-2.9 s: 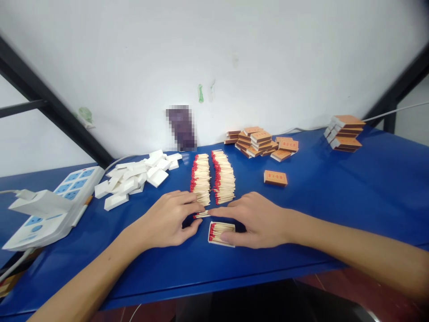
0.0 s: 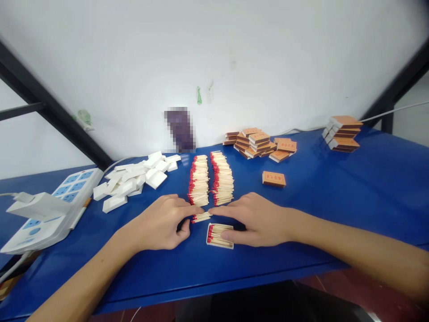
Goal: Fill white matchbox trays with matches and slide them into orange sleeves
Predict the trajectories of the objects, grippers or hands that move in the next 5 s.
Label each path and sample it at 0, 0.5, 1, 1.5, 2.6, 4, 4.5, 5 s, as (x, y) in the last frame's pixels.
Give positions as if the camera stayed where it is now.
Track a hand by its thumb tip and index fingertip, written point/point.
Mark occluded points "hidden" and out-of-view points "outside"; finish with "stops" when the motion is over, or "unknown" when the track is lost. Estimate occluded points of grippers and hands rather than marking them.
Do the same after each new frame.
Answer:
small bunch of matches: (202, 216) (203, 218) (202, 219) (203, 218) (204, 216) (215, 227) hidden hidden
left hand: (187, 222)/(204, 219) (193, 222)/(204, 219) (197, 225)/(197, 219) (196, 221)/(195, 224) (197, 217)/(194, 217) (206, 232)/(210, 225) (209, 240)/(219, 233) (207, 234)/(219, 227)
right hand: (223, 236)/(210, 216) (223, 237)/(211, 218) (223, 237)/(211, 219) (224, 237)/(211, 219) (222, 238)/(209, 211) (226, 245)/(231, 224) stops

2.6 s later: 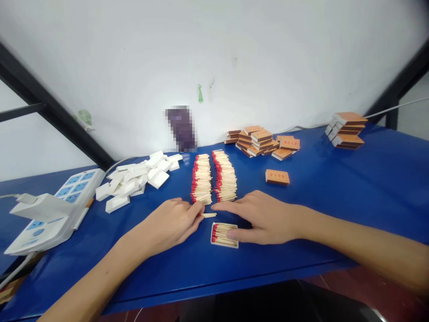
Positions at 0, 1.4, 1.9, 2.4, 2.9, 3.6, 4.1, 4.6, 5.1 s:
white matchbox tray: (225, 235) (221, 230) (222, 230) (222, 230) (222, 232) (219, 241) (218, 242) (214, 232) (214, 235)
small bunch of matches: (207, 216) (219, 226) hidden hidden hidden hidden hidden hidden hidden
orange matchbox sleeve: (278, 177) (278, 177) (278, 177) (278, 177) (278, 177) (278, 177) (276, 176) (241, 240) (242, 234)
left hand: (201, 216)/(197, 217) (210, 231)/(214, 224) (214, 239)/(224, 232) (211, 233)/(223, 226) (212, 225)/(213, 223) (213, 222)/(205, 233) (218, 272)/(197, 241) (213, 252)/(199, 239) (210, 254)/(199, 238)
right hand: (227, 237)/(212, 210) (231, 244)/(235, 223) (232, 245)/(237, 222) (231, 244)/(234, 221) (233, 246)/(235, 224) (231, 256)/(233, 227) (275, 176)/(279, 172) (246, 257)/(252, 242) (248, 251)/(252, 231)

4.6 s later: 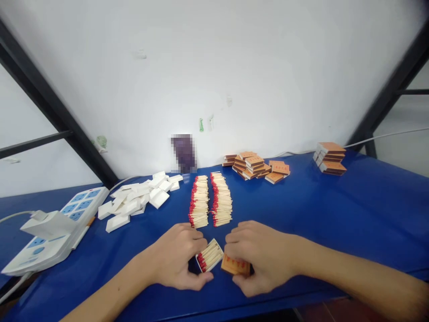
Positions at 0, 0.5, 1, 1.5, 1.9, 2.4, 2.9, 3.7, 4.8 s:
orange matchbox sleeve: (236, 265) (236, 259) (234, 257) (231, 256) (218, 276) (222, 268) (317, 141) (334, 159) (334, 163)
white matchbox tray: hidden hidden hidden hidden hidden hidden hidden (146, 192) (187, 224)
left hand: (209, 279)/(195, 263) (205, 281)/(195, 261) (204, 281)/(192, 264) (213, 286)/(198, 262) outside/(203, 270) (220, 315)/(204, 264) (160, 193)/(159, 180) (152, 192)/(154, 184) (185, 215)/(193, 212)
right hand: (241, 284)/(246, 268) (243, 277)/(246, 255) (235, 278)/(237, 257) (229, 279)/(235, 254) (222, 305)/(224, 277) (223, 299)/(223, 266) (312, 148)/(314, 142) (330, 167)/(332, 160) (283, 176)/(278, 168)

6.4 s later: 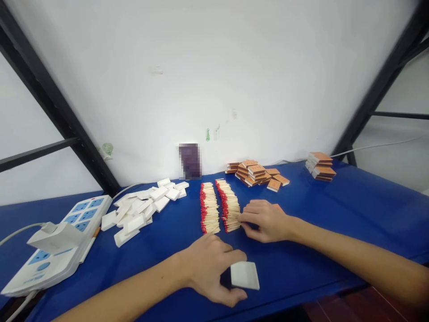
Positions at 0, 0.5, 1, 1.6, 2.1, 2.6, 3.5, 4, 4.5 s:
small bunch of matches: hidden hidden hidden hidden (234, 227) (236, 231) (237, 238) stops
left hand: (242, 298)/(242, 266) (248, 300)/(239, 262) (219, 229)/(225, 221) (208, 235)/(227, 212) (221, 236)/(236, 225) (219, 235)/(228, 227) (221, 239)/(230, 232) stops
right hand: (244, 224)/(243, 228) (241, 235)/(230, 226) (241, 230)/(236, 225) (241, 230)/(233, 226) (239, 232)/(232, 229) (239, 232)/(237, 233) (242, 242)/(242, 241) (245, 234)/(237, 233) (245, 235)/(236, 234)

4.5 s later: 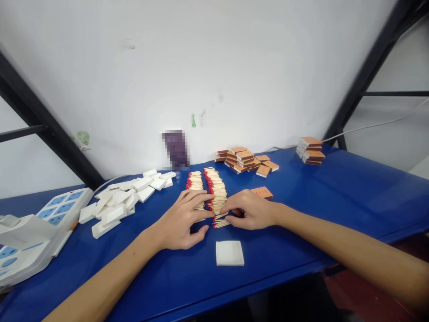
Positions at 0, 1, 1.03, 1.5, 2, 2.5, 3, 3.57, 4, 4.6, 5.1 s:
right hand: (229, 220)/(221, 220) (231, 221)/(229, 224) (230, 221)/(229, 224) (230, 219)/(224, 221) (229, 219)/(223, 222) (229, 219)/(222, 221) (228, 216)/(224, 220) (226, 209)/(223, 213) (223, 215)/(222, 212) (228, 216)/(225, 219) (229, 217)/(223, 221)

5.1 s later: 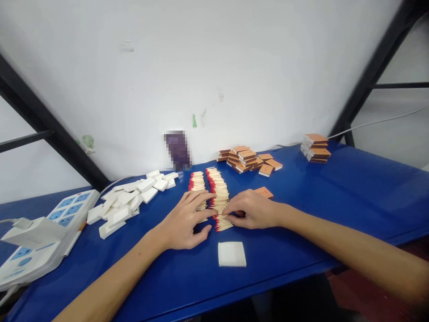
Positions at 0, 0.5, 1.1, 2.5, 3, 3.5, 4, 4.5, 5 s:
left hand: (208, 225)/(219, 215) (211, 230)/(223, 224) (211, 229)/(225, 217) (214, 227)/(221, 209) stops
right hand: (231, 218)/(226, 222) (232, 216)/(228, 218) (235, 212)/(226, 216) (228, 225)/(236, 222) (227, 225)/(236, 224) (229, 221)/(234, 223) (230, 224)/(235, 224) (233, 223)/(240, 223) (233, 222)/(239, 222)

